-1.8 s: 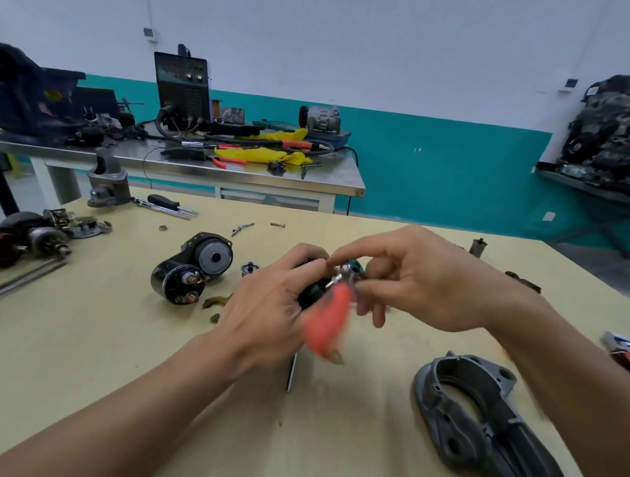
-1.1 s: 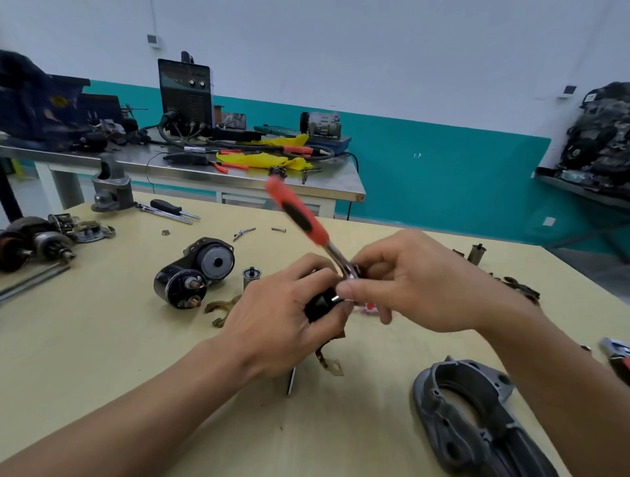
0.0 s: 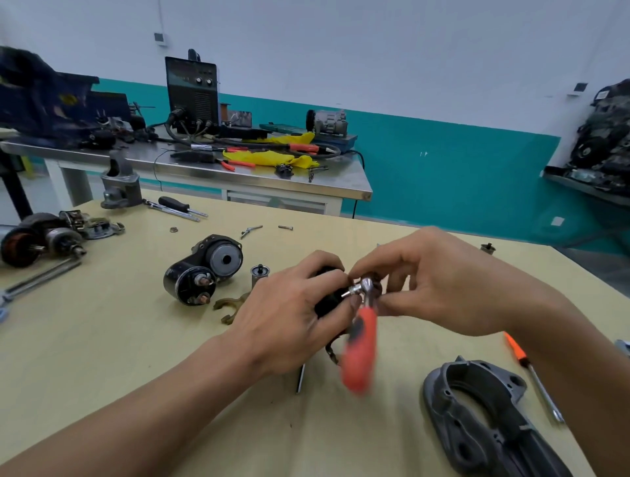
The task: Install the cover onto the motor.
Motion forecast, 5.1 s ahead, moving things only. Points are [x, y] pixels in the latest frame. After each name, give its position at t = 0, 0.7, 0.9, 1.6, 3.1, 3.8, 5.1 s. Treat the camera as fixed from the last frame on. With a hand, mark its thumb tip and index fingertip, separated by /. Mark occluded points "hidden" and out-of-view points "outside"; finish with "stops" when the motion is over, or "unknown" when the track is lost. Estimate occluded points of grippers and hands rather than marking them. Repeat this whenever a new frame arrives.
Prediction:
red-handled ratchet wrench: [362, 334] [346, 238] [334, 263] [362, 327] [358, 248] [368, 259] [377, 271]
black cylindrical motor body: [327, 301] [327, 305] [329, 307] [326, 304] [330, 309] [327, 310] [297, 339]
left hand: [359, 294]/[353, 292] [361, 299]/[357, 293] [365, 295]/[355, 296] [359, 295]/[355, 293] [361, 302]/[363, 294] [356, 297]/[361, 299] [365, 380]/[345, 312]
right hand: [362, 302]/[347, 287] [344, 270]/[366, 306] [356, 299]/[348, 297] [362, 307]/[347, 290] [348, 272]/[375, 312] [353, 266]/[379, 313] [366, 319]/[364, 333]

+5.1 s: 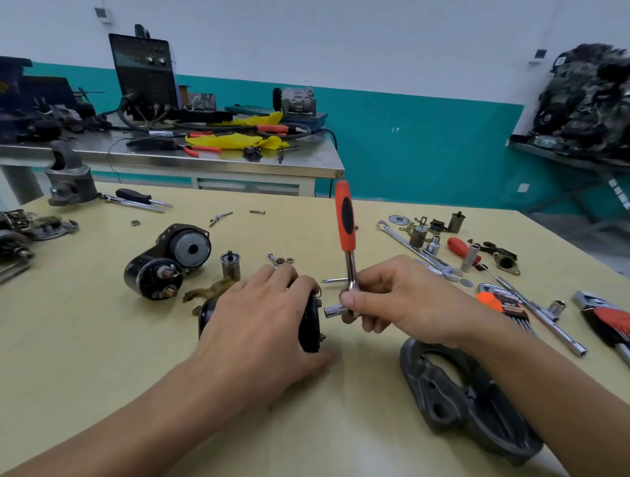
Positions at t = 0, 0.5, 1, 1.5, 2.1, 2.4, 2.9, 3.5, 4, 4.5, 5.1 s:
red-handled ratchet wrench: [348, 246] [358, 248] [348, 264] [352, 264] [357, 308] [342, 268] [346, 252] [340, 256] [346, 255] [348, 286] [338, 313]
left hand: [342, 356]/[319, 291] [339, 353]/[327, 279] [329, 384]/[330, 298] [333, 374]/[330, 308] [334, 369]/[335, 302] [337, 371]/[336, 295] [337, 371]/[329, 301] [335, 368]/[331, 296] [336, 365]/[329, 298] [333, 362]/[328, 297] [337, 348]/[325, 302]
right hand: [340, 295]/[339, 309] [337, 298]/[338, 302] [333, 289]/[336, 314] [336, 322]/[333, 313] [339, 331]/[343, 323] [330, 283]/[352, 327] [332, 323]/[337, 314] [325, 295]/[339, 318] [328, 317]/[326, 309] [327, 328]/[328, 329] [331, 329]/[325, 325]

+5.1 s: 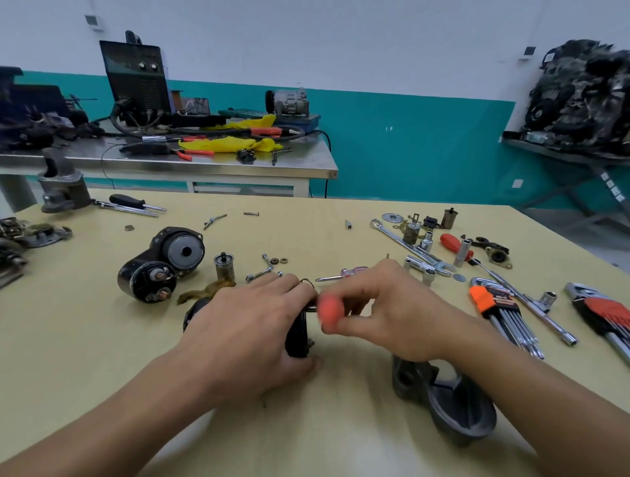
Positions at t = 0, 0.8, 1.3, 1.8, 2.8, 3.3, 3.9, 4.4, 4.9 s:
red-handled ratchet wrench: [330, 310] [328, 273] [328, 241] [334, 354] [325, 269] [324, 252] [327, 243] [331, 336] [347, 306]
right hand: [323, 326]/[317, 322] [320, 282]/[325, 312] [319, 295]/[323, 299] [330, 328]/[323, 310] [316, 280]/[332, 316] [317, 285]/[320, 305] [316, 285]/[322, 302] [328, 325]/[317, 306] [325, 321]/[330, 319]

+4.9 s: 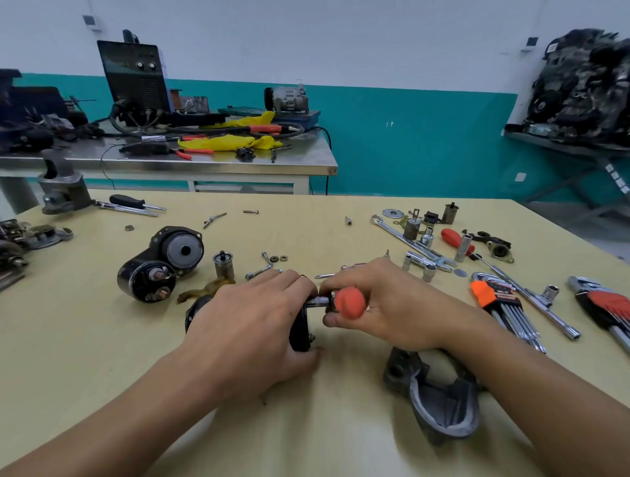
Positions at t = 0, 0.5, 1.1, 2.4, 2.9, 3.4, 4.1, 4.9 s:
red-handled ratchet wrench: [345, 303] [332, 245] [334, 239] [337, 374] [322, 240] [351, 318] [339, 253] [330, 257]
right hand: [324, 318]/[329, 316] [315, 293]/[334, 314] [315, 301]/[336, 317] [333, 323]/[319, 296] [315, 292]/[336, 315] [322, 322]/[322, 309] [315, 303]/[331, 309] [314, 271]/[342, 316]

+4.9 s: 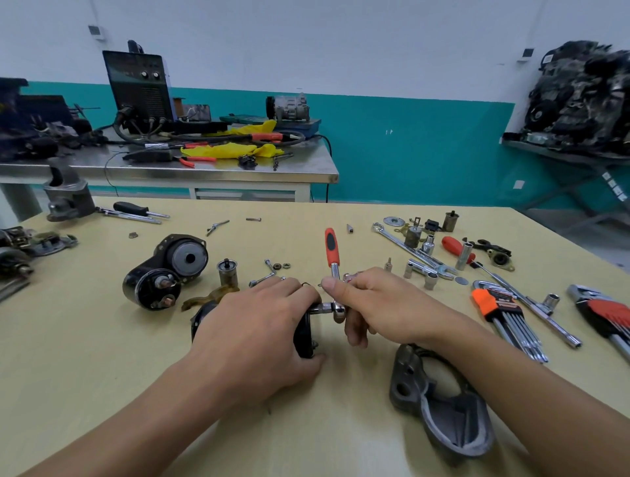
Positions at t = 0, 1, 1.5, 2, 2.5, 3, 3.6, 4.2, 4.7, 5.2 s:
red-handled ratchet wrench: [334, 266] [352, 245] [337, 254] [330, 258] [326, 262] [327, 262] [340, 241] [359, 252] [356, 269] [355, 359]
left hand: [334, 349]/[319, 301] [340, 358]/[318, 300] [339, 355]/[321, 283] [341, 355]/[317, 290] [338, 352]/[314, 301] [339, 350]/[317, 302] [335, 361]/[312, 299] [336, 363]/[319, 306] [341, 364]/[325, 301] [337, 359]/[320, 310]
right hand: [319, 279]/[346, 324] [354, 256]/[359, 291] [348, 259]/[358, 297] [347, 259]/[357, 300] [345, 260]/[353, 301] [347, 261]/[352, 300] [336, 283]/[337, 299] [334, 311]/[331, 312] [331, 313]/[325, 313] [345, 324]/[333, 331]

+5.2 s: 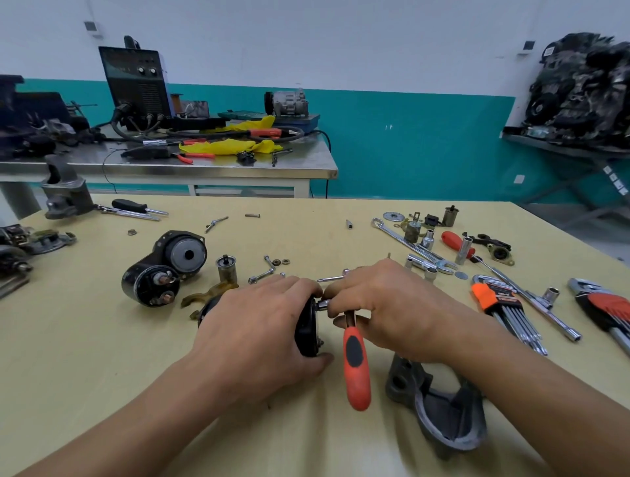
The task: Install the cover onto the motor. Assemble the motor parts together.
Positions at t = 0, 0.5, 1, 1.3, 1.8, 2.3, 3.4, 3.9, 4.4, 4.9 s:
red-handled ratchet wrench: [354, 354] [351, 363] [347, 279] [345, 243] [367, 247] [360, 251] [362, 266] [361, 294] [362, 293] [368, 290]
black cylindrical motor body: [272, 326] [271, 324] [270, 326] [270, 326] [273, 327] [273, 328] [272, 329] [269, 325] [268, 308] [277, 311]
left hand: [337, 354]/[320, 305] [335, 358]/[318, 304] [333, 359]/[321, 300] [332, 360]/[317, 311] [340, 364]/[323, 302] [341, 353]/[319, 308] [344, 351]/[324, 299] [283, 377]/[288, 256] [250, 355]/[267, 284] [250, 352]/[278, 275]
right hand: [344, 319]/[332, 326] [337, 310]/[329, 322] [323, 318]/[323, 306] [324, 301]/[330, 291] [343, 275]/[348, 287] [346, 287]/[354, 286] [371, 300]/[381, 293] [385, 312]/[389, 295] [381, 303]/[382, 284] [393, 450]/[367, 346]

